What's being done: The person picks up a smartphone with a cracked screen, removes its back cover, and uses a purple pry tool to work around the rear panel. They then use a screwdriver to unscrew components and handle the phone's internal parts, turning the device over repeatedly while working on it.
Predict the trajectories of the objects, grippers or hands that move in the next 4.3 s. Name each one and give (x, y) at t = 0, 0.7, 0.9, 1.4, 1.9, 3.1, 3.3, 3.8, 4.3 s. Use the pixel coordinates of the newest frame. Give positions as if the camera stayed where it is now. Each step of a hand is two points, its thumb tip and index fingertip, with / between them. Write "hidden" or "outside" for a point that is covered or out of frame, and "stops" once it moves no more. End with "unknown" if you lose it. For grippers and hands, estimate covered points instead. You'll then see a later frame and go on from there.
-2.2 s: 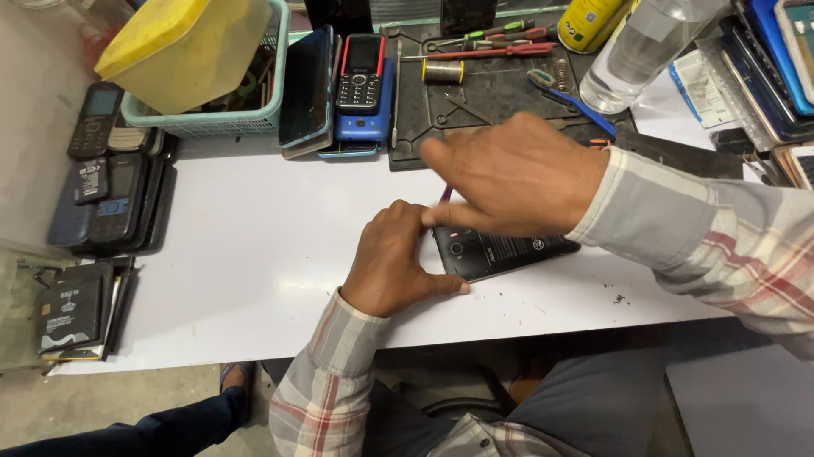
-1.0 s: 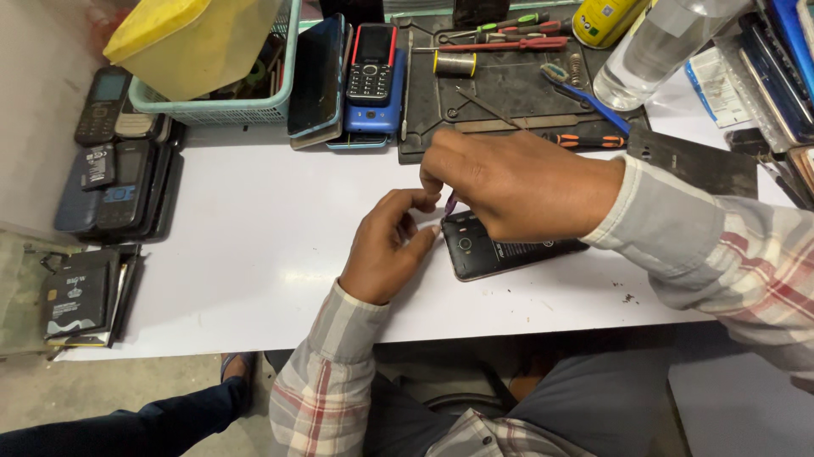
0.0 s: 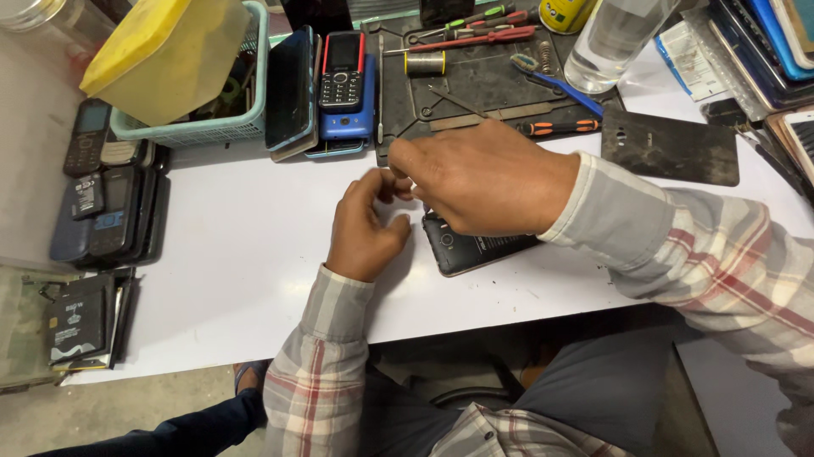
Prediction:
purple precision screwdriver: (430, 197) (431, 200) (429, 199) (428, 201) hidden (427, 196) (430, 189) (487, 134) (505, 139)
left hand: (408, 223)/(409, 192) (415, 228)/(418, 218) stops
right hand: (418, 194)/(418, 171) (423, 201)/(444, 175) (438, 200)/(430, 185) (424, 203)/(427, 180) (421, 202)/(429, 162) (430, 200)/(408, 178) (435, 195)/(412, 170) (490, 128)/(502, 121) (511, 132)/(519, 130)

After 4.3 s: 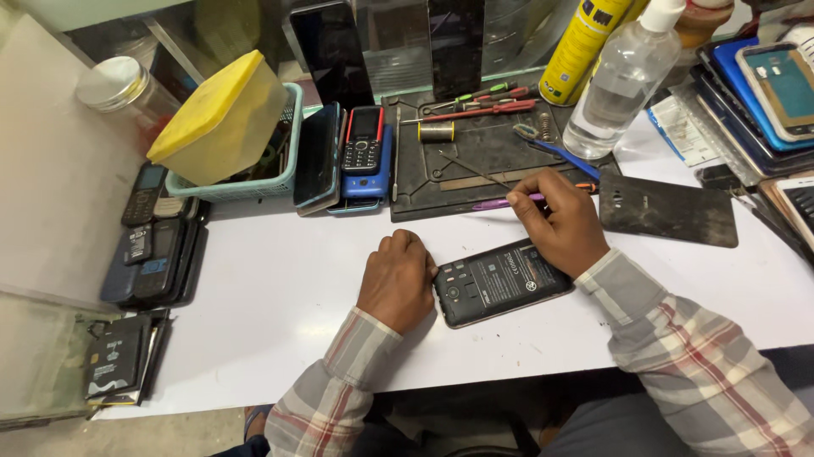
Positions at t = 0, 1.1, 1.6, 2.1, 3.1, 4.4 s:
black smartphone without back cover: (501, 282) (501, 282) (501, 282) (502, 282) (429, 274) (453, 289)
purple precision screwdriver: (509, 202) (522, 195) (536, 189) (548, 181) (521, 205) (497, 223)
small red SIM card: hidden hidden hidden hidden (378, 280) (391, 292)
left hand: (430, 267)/(425, 268) (428, 161)/(428, 159) (440, 166)/(429, 157) (484, 328)/(448, 262) (395, 294)/(385, 261) (408, 311)/(397, 274)
right hand: (513, 196)/(521, 194) (517, 189)/(527, 188) (529, 180)/(548, 170) (552, 174)/(569, 168) (520, 205)/(537, 203) (530, 198)/(533, 172)

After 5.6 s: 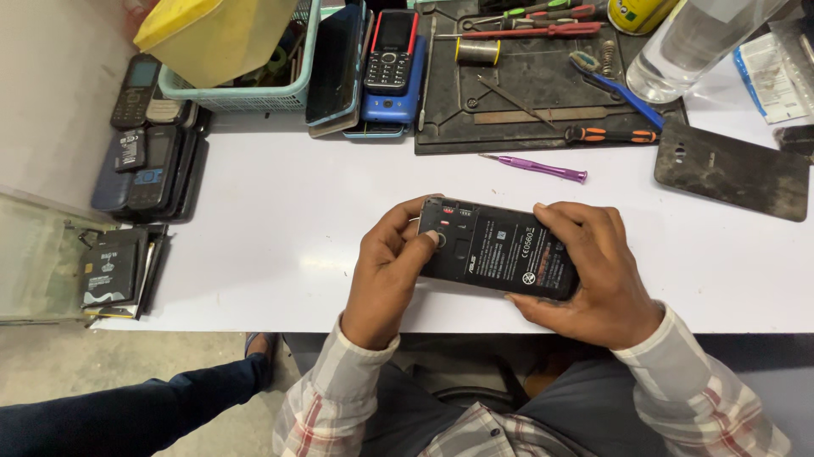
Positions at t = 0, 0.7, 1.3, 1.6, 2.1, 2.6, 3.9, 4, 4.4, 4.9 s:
black smartphone without back cover: (496, 248) (452, 247) (458, 255) (460, 257) (465, 252) (465, 252) (468, 259) (470, 260) (472, 266) (470, 267)
orange and black screwdriver: (600, 135) (600, 135) (598, 137) (654, 115) (539, 253) (532, 260) (548, 192) (533, 199) stops
small red SIM card: (444, 222) (457, 184) (464, 197) (466, 196) (465, 196) (464, 198) (482, 201) (486, 203) hidden hidden
left hand: (434, 234)/(445, 202) (431, 234)/(442, 228) (442, 243)/(454, 232) (444, 245)/(455, 229) (450, 249)/(458, 229) (450, 249)/(458, 234) (452, 258)/(460, 236) (456, 261)/(463, 237) (461, 266)/(468, 244) (459, 266)/(466, 244)
right hand: (519, 301)/(541, 208) (564, 193)/(570, 170) (613, 144)/(605, 124) (630, 118)/(656, 118) (516, 249)/(523, 224) (503, 255)/(517, 233) (515, 203)/(508, 194) (501, 208)/(493, 203) (499, 214)/(495, 212) (497, 212)/(494, 212)

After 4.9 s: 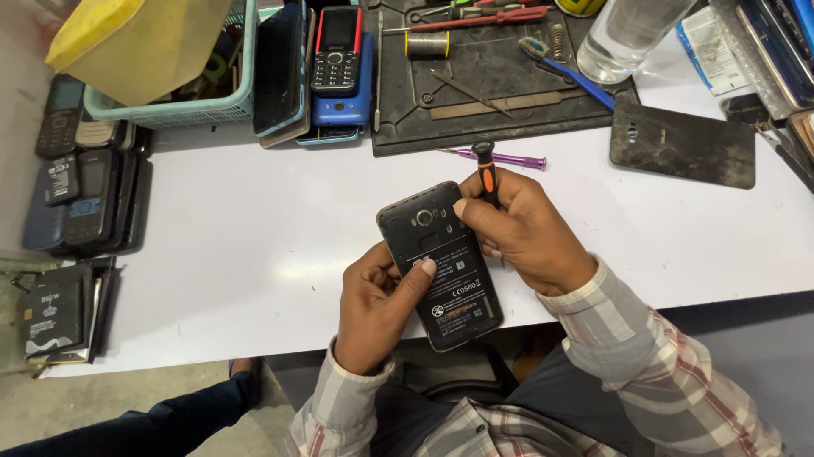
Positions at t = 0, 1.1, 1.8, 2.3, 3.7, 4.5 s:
black smartphone without back cover: (440, 265) (438, 278) (432, 285) (432, 287) (431, 271) (426, 263)
orange and black screwdriver: (490, 192) (492, 191) (492, 204) (492, 207) (536, 132) (499, 122)
small red SIM card: hidden hidden hidden (467, 229) hidden (414, 124)
left hand: (428, 266)/(434, 242) (425, 268)/(432, 247) (422, 270)/(430, 248) (425, 270)/(434, 251) (416, 259)/(421, 246) (405, 252)/(412, 240)
right hand: (461, 207)/(458, 207) (466, 213)/(471, 219) (465, 230)/(475, 237) (470, 232)/(476, 236) (505, 150)/(504, 153) (486, 134)/(486, 120)

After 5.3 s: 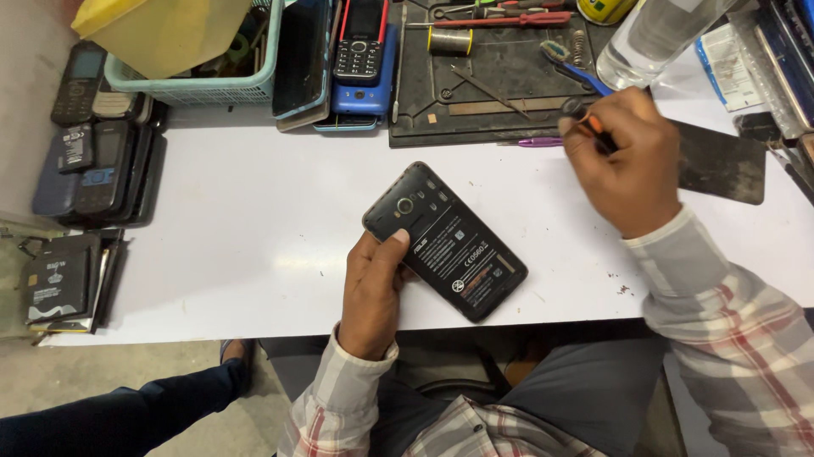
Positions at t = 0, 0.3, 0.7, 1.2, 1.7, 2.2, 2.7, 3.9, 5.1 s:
black smartphone without back cover: (445, 241) (441, 225) (438, 223) (444, 214) (480, 211) (503, 228) stops
orange and black screwdriver: (598, 129) (592, 148) (605, 148) (603, 142) (617, 135) (619, 136) (609, 135) (655, 130) (555, 146)
left hand: (398, 236)/(418, 227) (403, 245)/(412, 228) (382, 234)/(405, 223) (376, 213)/(409, 206) (445, 255)/(408, 180) (450, 284)/(435, 196) (453, 289)/(435, 197) (447, 282)/(433, 197) (442, 279)/(431, 200)
right hand: (566, 127)/(580, 133) (562, 135)/(576, 144) (597, 125)/(580, 138) (588, 129)/(581, 142) (590, 131)/(585, 135) (594, 128)/(585, 135) (602, 127)/(588, 139) (622, 133)/(641, 113) (566, 156)/(562, 134)

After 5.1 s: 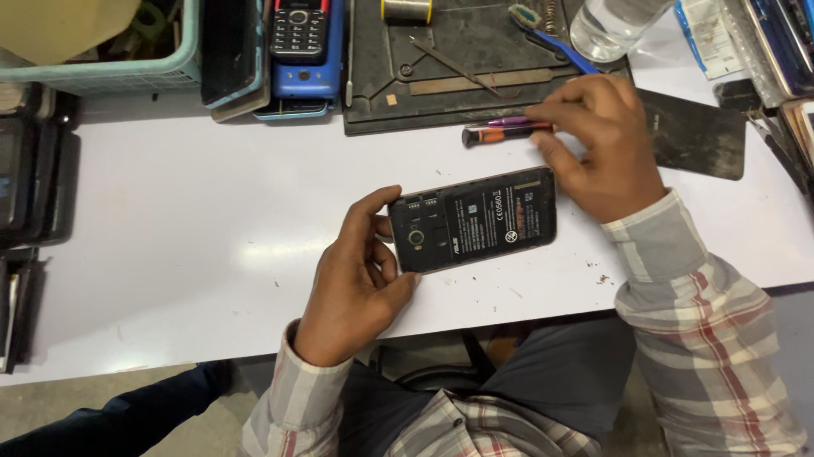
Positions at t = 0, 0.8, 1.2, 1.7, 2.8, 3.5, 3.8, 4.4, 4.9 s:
black smartphone without back cover: (473, 220) (460, 204) (457, 198) (453, 196) (424, 183) (432, 203) (430, 204) (427, 203) (426, 199)
left hand: (411, 278)/(394, 192) (396, 262)/(359, 174) (378, 252)/(358, 185) (372, 247)/(362, 191) (358, 217)/(351, 181) (403, 231)/(410, 206) (399, 232)/(409, 209) (406, 248)/(401, 208) (416, 247)/(405, 208)
right hand: (539, 135)/(534, 111) (542, 141)/(523, 147) (547, 152)/(525, 143) (545, 148)/(517, 144) (521, 168)/(498, 143) (543, 170)/(499, 164) (540, 202)/(493, 162) (534, 208)/(488, 163) (511, 219)/(476, 163)

